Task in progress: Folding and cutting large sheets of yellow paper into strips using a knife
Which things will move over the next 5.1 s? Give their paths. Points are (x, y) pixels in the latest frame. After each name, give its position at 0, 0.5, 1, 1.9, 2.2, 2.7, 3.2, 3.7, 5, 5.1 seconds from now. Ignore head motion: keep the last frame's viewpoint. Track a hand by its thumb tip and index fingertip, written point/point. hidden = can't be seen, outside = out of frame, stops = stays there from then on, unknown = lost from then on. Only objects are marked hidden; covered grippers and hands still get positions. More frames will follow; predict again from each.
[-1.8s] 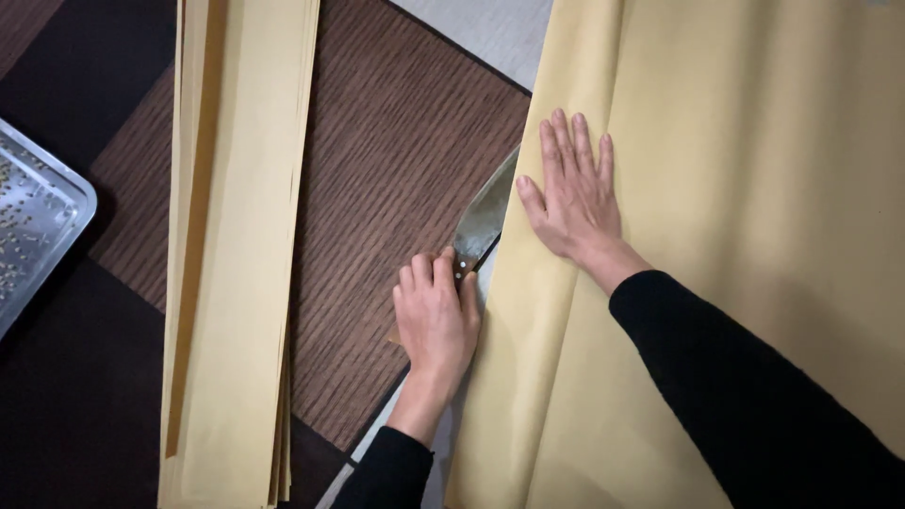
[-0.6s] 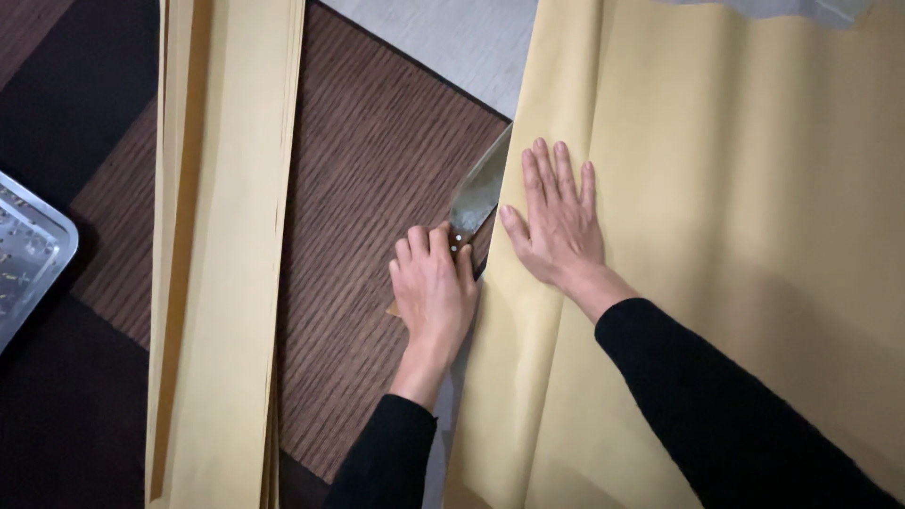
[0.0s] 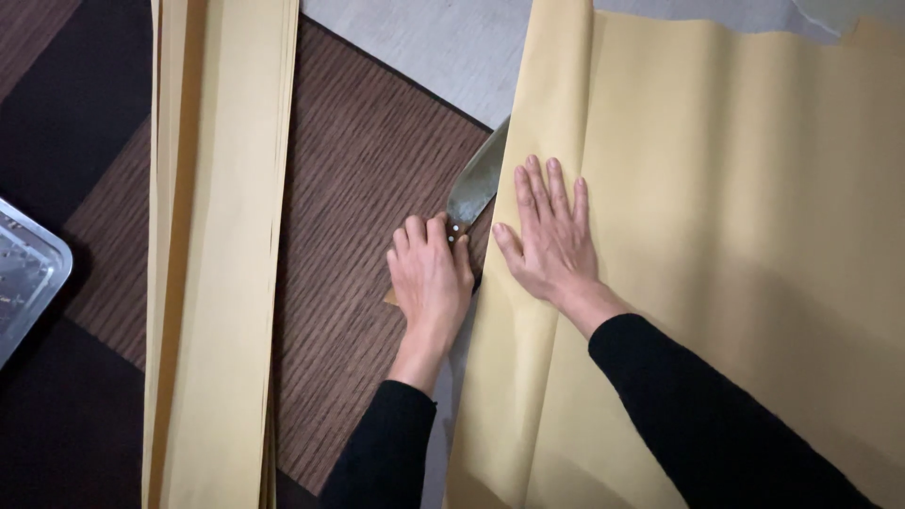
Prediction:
knife with wooden handle: (467, 205) (470, 195) (474, 175) (482, 130) (487, 116) (490, 98) (492, 84) (494, 65) (402, 364) (401, 376)
left hand: (468, 244)/(445, 221) (469, 236)/(448, 213) (474, 220)/(451, 196) (477, 180)/(455, 156) (480, 167)/(460, 143) (481, 151)/(461, 127) (482, 138)/(463, 116) (486, 120)/(464, 96) (407, 395)/(380, 375) (406, 403)/(377, 384)
right hand: (499, 227)/(521, 170) (498, 225)/(521, 167) (497, 223)/(521, 165) (496, 221)/(522, 161) (496, 217)/(523, 159) (494, 217)/(523, 161) (491, 221)/(518, 164) (488, 221)/(517, 164) (517, 271)/(529, 247) (520, 279)/(529, 255)

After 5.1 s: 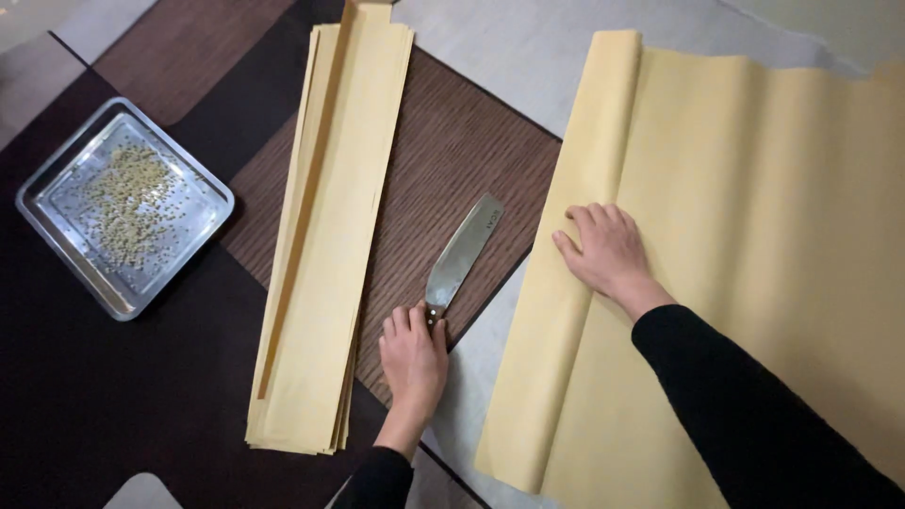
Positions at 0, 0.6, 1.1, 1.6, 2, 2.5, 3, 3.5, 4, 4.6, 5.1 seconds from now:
knife with wooden handle: (444, 287) (427, 310) (427, 310) (427, 310) (427, 310) (427, 310) (423, 287) (427, 296) stops
large yellow paper sheet: (756, 283) (756, 283) (756, 283) (756, 283) (756, 283) (756, 283) (756, 283) (756, 283) (713, 266) (679, 270) (704, 295)
long yellow paper strip: (567, 264) (539, 252) (532, 248) (483, 268) (302, 267) (299, 271) (364, 318) stops
left hand: (446, 327)/(425, 307) (533, 433)/(510, 363) (454, 384)/(445, 344) (413, 401)/(418, 394) (297, 376)/(310, 371) (344, 323)/(317, 296) (414, 328)/(406, 275) (495, 348)/(478, 309) (508, 347)/(502, 333) (464, 369)/(460, 327) (528, 393)/(524, 350)
right hand: (559, 236)/(571, 217) (583, 267)/(592, 248) (570, 264)/(571, 259) (486, 296)/(497, 256) (433, 321)/(440, 286) (511, 316)/(509, 294) (596, 359)/(600, 321) (572, 364)/(575, 308) (575, 360)/(580, 307) (555, 353)/(567, 302) (526, 340)/(533, 347)

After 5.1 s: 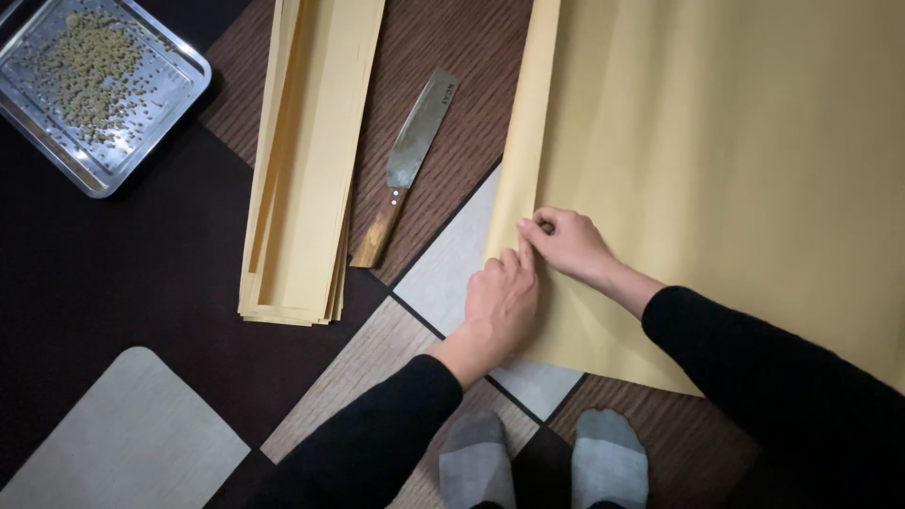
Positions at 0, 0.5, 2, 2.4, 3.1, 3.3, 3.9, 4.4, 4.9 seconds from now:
large yellow paper sheet: (714, 177) (711, 198) (694, 223) (692, 228) (693, 232) (693, 234) (695, 238) (695, 235) (690, 224)
left hand: (521, 279)/(518, 237) (493, 308)/(504, 261) (496, 329)/(510, 280) (496, 331)/(511, 283) (497, 332)/(512, 285) (497, 332)/(512, 285) (496, 332)/(512, 286) (497, 335)/(512, 287) (485, 338)/(499, 289)
right hand: (521, 229)/(529, 236) (542, 241)/(550, 252) (551, 265)/(574, 268) (553, 270)/(575, 273) (554, 270)/(576, 275) (556, 270)/(576, 276) (556, 272)/(576, 276) (556, 274)/(577, 278) (550, 270)/(575, 277)

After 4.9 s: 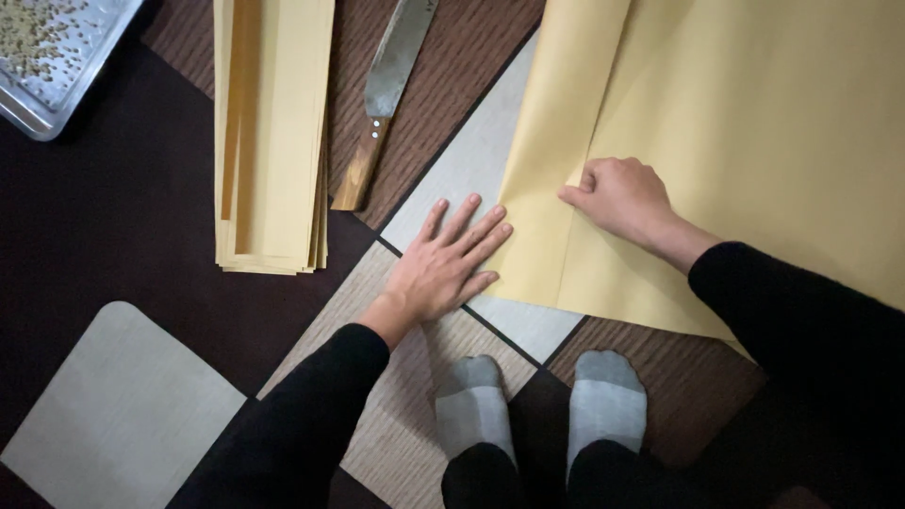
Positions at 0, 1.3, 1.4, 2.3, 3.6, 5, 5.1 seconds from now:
large yellow paper sheet: (721, 139) (715, 132) (715, 128) (721, 130) (717, 133) (715, 95) (713, 93)
left hand: (498, 276)/(511, 223) (495, 282)/(506, 230) (495, 280)/(507, 229) (490, 279)/(505, 227) (457, 316)/(502, 291) (492, 238)/(504, 187) (493, 239)/(505, 188)
right hand: (564, 198)/(591, 204) (519, 198)/(500, 162) (515, 213)/(497, 182) (513, 234)/(494, 197) (526, 187)/(505, 154) (523, 135)/(504, 105) (526, 120)/(507, 88)

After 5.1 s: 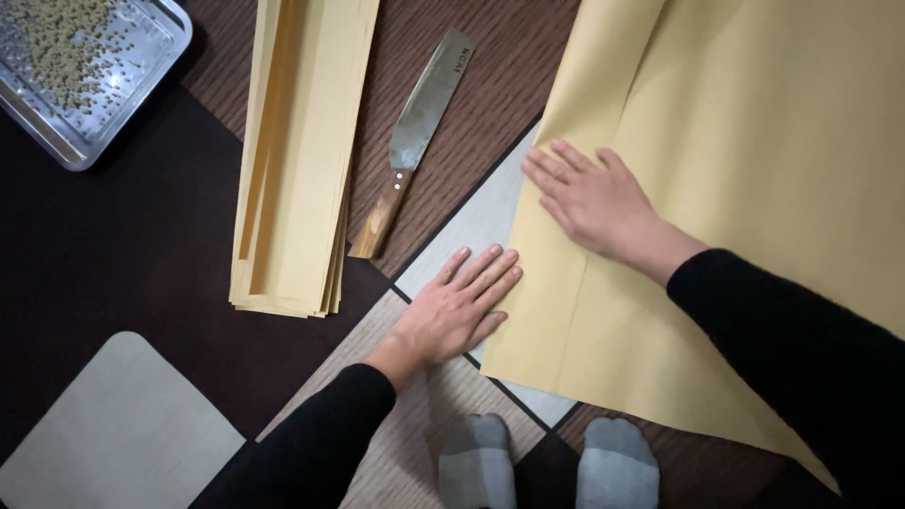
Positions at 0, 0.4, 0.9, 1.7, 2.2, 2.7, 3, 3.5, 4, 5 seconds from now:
large yellow paper sheet: (731, 191) (738, 187) (736, 178) (727, 149) (743, 142) (741, 129) (740, 117) (748, 107) (748, 112) (781, 58)
left hand: (507, 315)/(521, 266) (508, 312)/(522, 263) (504, 306)/(519, 256) (505, 292)/(516, 248) (531, 178)/(545, 120) (534, 174)/(549, 114) (533, 173)/(549, 114) (532, 172)/(548, 116) (532, 181)/(549, 123) (528, 177)/(541, 122)
right hand: (544, 198)/(526, 166) (538, 192)/(529, 155) (536, 205)/(520, 169) (546, 112)/(540, 76) (548, 105)/(540, 61) (548, 85)/(541, 41) (553, 41)/outside (546, 26)/outside (535, 45)/outside outside

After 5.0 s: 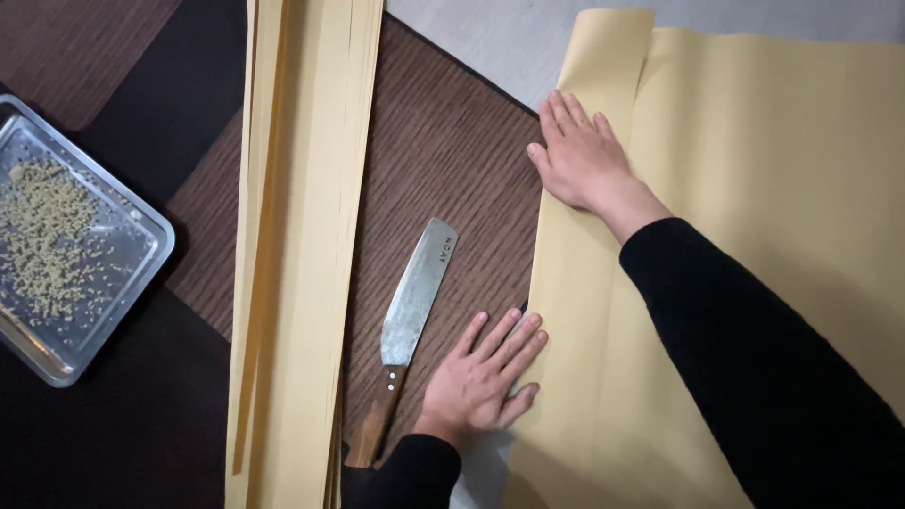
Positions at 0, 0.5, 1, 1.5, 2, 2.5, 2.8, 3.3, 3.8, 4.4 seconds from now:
large yellow paper sheet: (764, 276) (736, 293) (759, 262) (767, 237) (783, 208) (770, 242) (757, 276) (742, 325) (762, 338) (761, 361)
left hand: (536, 386)/(540, 328) (537, 388)/(542, 330) (536, 381)/(542, 325) (536, 380)/(542, 325) (538, 377)/(546, 321) (540, 375)/(547, 319) (540, 380)/(546, 323) (539, 384)/(544, 333) (552, 391)/(547, 333) outside/(535, 484)
right hand: (535, 145)/(547, 101) (525, 180)/(548, 130) (532, 113)/(556, 68) (535, 77)/(558, 38) (541, 65)/(562, 14) (534, 108)/(555, 60) (523, 167)/(547, 115) (503, 288)/(526, 234) (512, 330)/(522, 270) (509, 339)/(519, 284)

